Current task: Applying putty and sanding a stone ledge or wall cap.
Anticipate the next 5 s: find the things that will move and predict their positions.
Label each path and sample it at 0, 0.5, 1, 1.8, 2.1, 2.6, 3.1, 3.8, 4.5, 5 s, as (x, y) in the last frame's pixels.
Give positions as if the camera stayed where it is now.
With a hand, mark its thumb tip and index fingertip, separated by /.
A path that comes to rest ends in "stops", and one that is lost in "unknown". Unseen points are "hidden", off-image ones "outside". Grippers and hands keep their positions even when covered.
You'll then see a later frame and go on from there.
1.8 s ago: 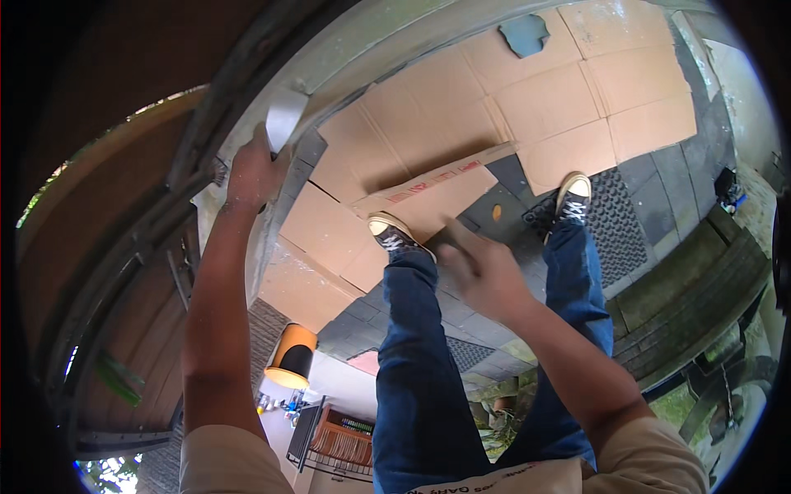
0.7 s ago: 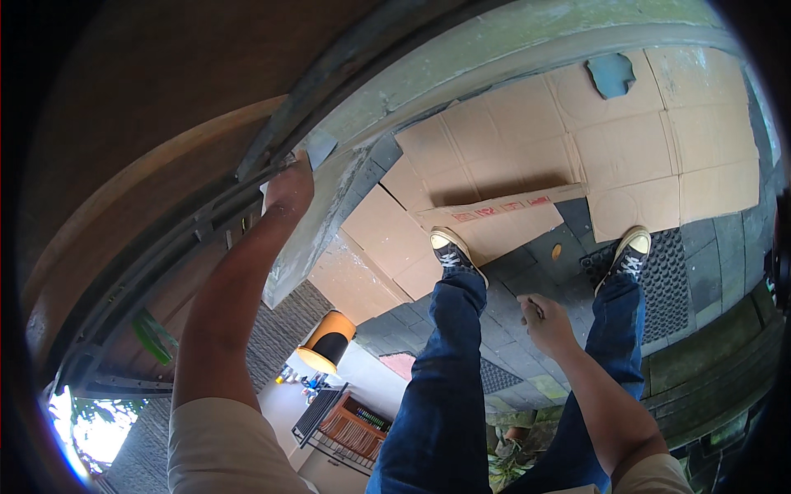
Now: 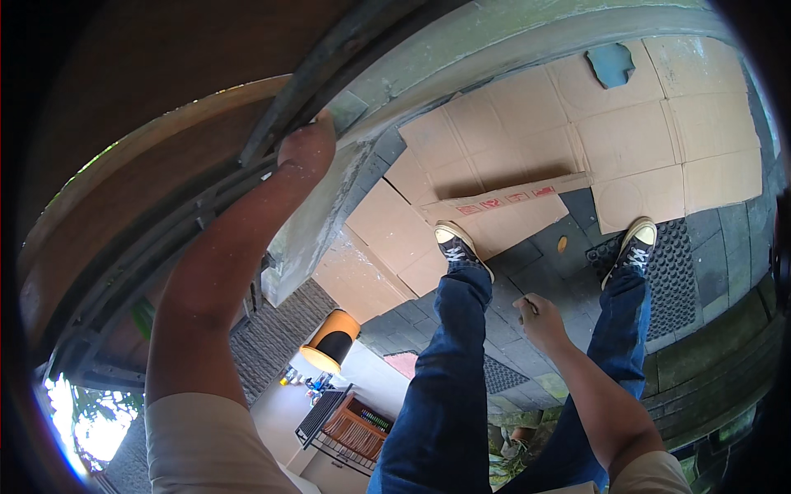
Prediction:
putty knife with black handle: (336, 119) (330, 117) (324, 126) (354, 107) (368, 90) (449, 37) (455, 27) (474, 80) (473, 59) (487, 60)
left hand: (325, 125)/(319, 127) (341, 129)/(314, 122) (326, 115)/(315, 135) (354, 97)/(338, 117) (370, 78)/(351, 103) (448, 31)/(420, 55) (452, 24)/(424, 56) (458, 67)/(481, 91) (401, 29)/(385, 29) (405, 36)/(384, 24)
right hand: (525, 304)/(521, 308) (531, 306)/(529, 311) (530, 299)/(525, 310) (528, 305)/(526, 317) (534, 306)/(531, 320) (548, 306)/(543, 323) (560, 310)/(555, 328) (501, 121)/(507, 134) (490, 81)/(511, 99) (489, 78)/(515, 88)

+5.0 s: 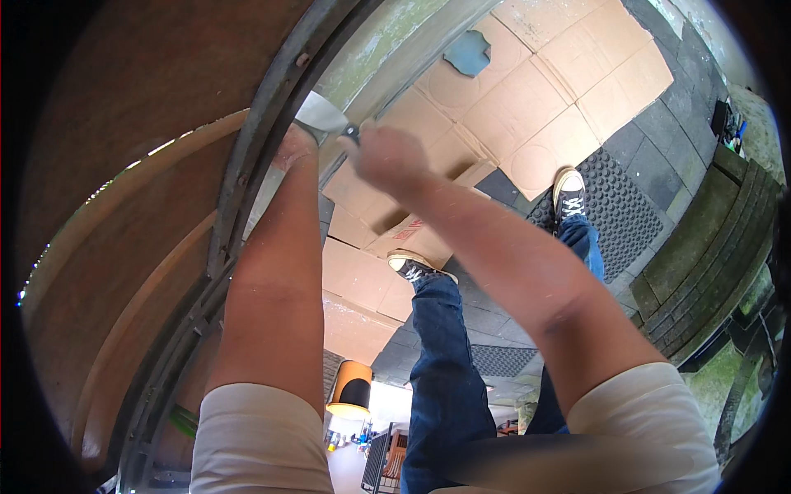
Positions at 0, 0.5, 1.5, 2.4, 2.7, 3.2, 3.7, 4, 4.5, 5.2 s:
putty knife with black handle: (339, 125) (341, 120) (429, 22) outside (385, 62) (392, 63) (433, 32) (452, 12) (415, 28) outside
left hand: (281, 122)/(262, 119) (272, 125)/(261, 126) (261, 142)/(247, 143) (256, 148)/(248, 147) (263, 140)/(252, 138) (266, 132)/(249, 134) (273, 128)/(257, 130) (274, 125)/(257, 127) (262, 126)/(243, 133) (261, 133)/(248, 137)
right hand: (346, 140)/(372, 134) (350, 134)/(375, 124) (432, 32)/(454, 45) outside (397, 63)/(420, 68) (399, 74)/(421, 86) (416, 39)/(439, 59) (457, 28)/(480, 39) (418, 31)/(449, 45) (526, 3)/(550, 17)

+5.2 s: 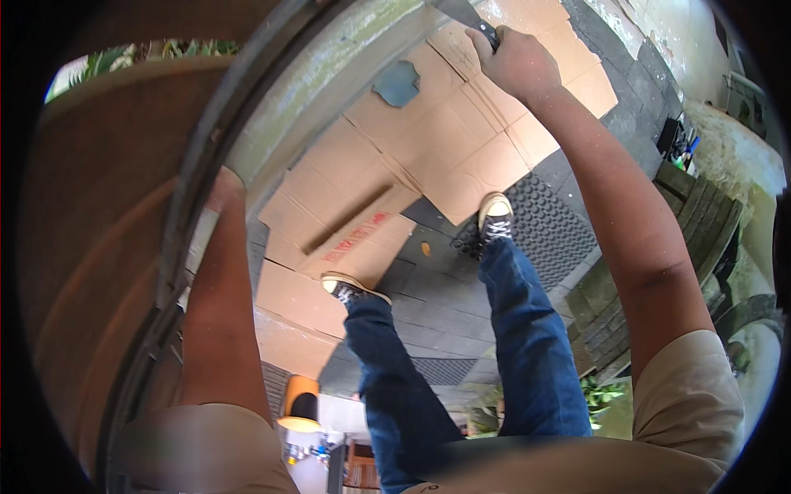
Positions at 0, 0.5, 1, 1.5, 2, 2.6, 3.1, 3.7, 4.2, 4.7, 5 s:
putty knife with black handle: (475, 21) (378, 111) (374, 67) (465, 15) (378, 55) (328, 85) (336, 89) (353, 85) (336, 124) (283, 178) (280, 170)
left hand: (212, 160)/(200, 162) (208, 161)/(193, 162) (202, 157)/(181, 159) (194, 148)/(177, 157) (401, 203)/(355, 185) (412, 217)/(361, 190) unknown
right hand: (463, 43)/(490, 54) (411, 101)/(414, 86) (412, 55)/(408, 47) (477, 26)/(491, 22) (393, 65)/(406, 50) (357, 89)/(374, 69) (362, 89)/(382, 73) (360, 103)/(383, 90) (358, 137)/(372, 125) (295, 184)/(307, 168) (289, 180)/(303, 163)

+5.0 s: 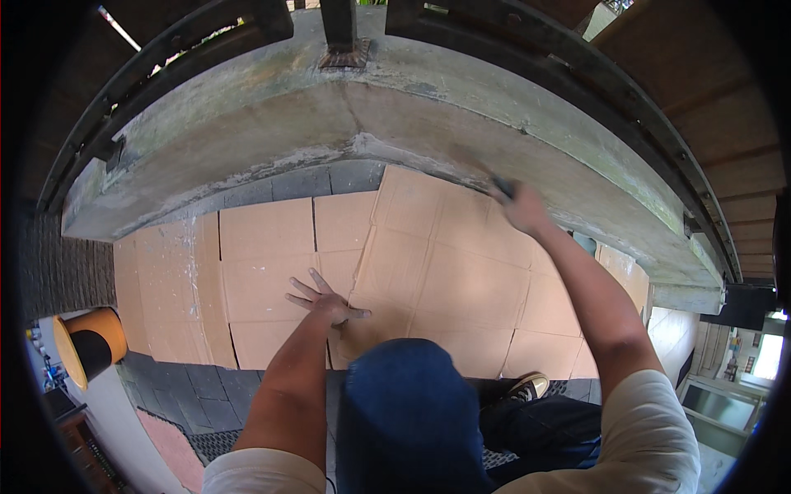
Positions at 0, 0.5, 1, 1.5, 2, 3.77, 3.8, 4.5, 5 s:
putty knife with black handle: (489, 177) (422, 158) (409, 154) (419, 157) (369, 131) (378, 129) (376, 132) (403, 184) (366, 141)
right hand: (489, 190)/(502, 199) (426, 175)/(445, 182) (415, 175)/(437, 179) (425, 178)/(447, 174) (385, 134)/(383, 124) (386, 139)/(393, 133) (385, 136)/(391, 131) (418, 192)/(422, 184) (380, 146)/(388, 139)

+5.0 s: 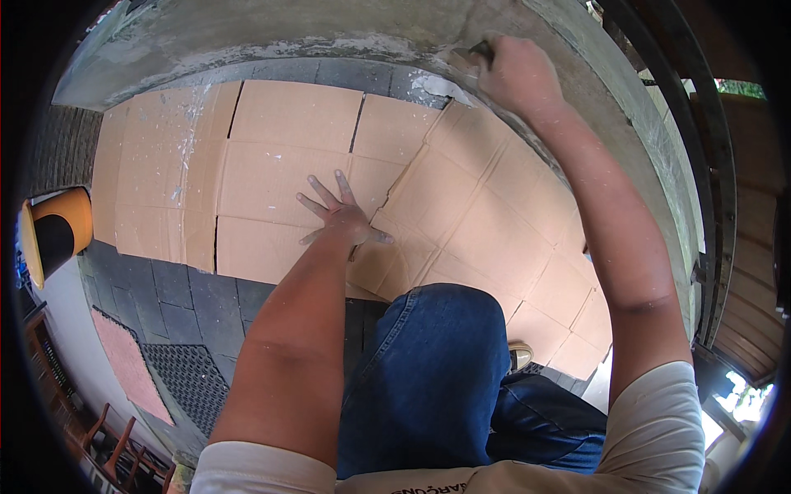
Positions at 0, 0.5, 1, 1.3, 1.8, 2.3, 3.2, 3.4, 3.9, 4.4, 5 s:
putty knife with black handle: (476, 52) (467, 57) (483, 49) (471, 75) (444, 196) (444, 196) (444, 196) (444, 196) (584, 175) (587, 181) (560, 160)
white paint flake: (439, 86) (439, 86) (439, 86) (439, 86) (470, 111) (494, 134) (556, 201) stops
right hand: (485, 64)/(492, 62) (480, 60)/(482, 56) (483, 53)/(491, 50) (478, 76)/(491, 78) (441, 95)/(444, 82) (503, 125)/(496, 121) (529, 221)/(533, 205) (480, 197)/(480, 175) (582, 193)/(587, 184) (582, 190)/(585, 191) (550, 163)/(555, 165)

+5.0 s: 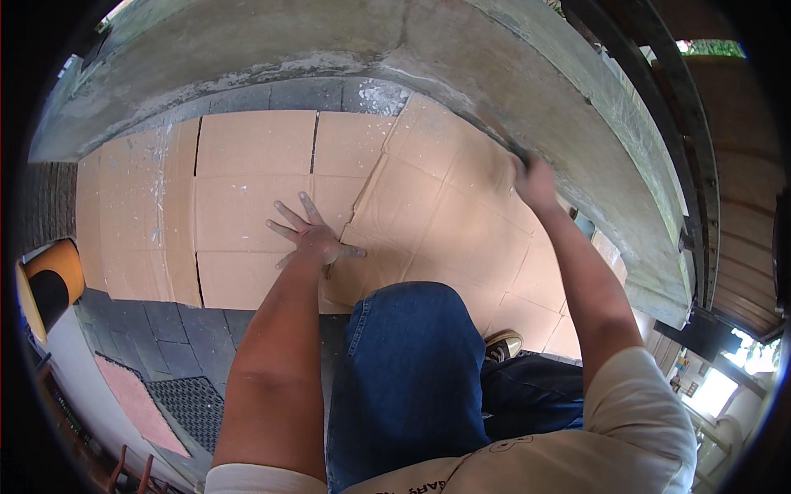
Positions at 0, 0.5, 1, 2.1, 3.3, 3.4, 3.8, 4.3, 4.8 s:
putty knife with black handle: (517, 149) (508, 143) (559, 170) (431, 89) (579, 229) (578, 219) (542, 153) (538, 219) (408, 51)
left hand: (363, 253)/(303, 205) (363, 257)/(304, 200) (355, 253)/(299, 207) (365, 254)/(309, 194) (269, 215)/(228, 178) (203, 218)/(172, 187) (94, 296)/(79, 281) (110, 61)/(110, 57) (171, 14)/(166, 4)
right hand: (509, 154)/(515, 154) (497, 150)/(502, 150) (553, 182)/(554, 180) (440, 102)/(451, 104) (573, 237)/(566, 222) (568, 226)/(561, 211) (534, 156)/(530, 163) (541, 220)/(547, 229) (430, 70)/(448, 88)

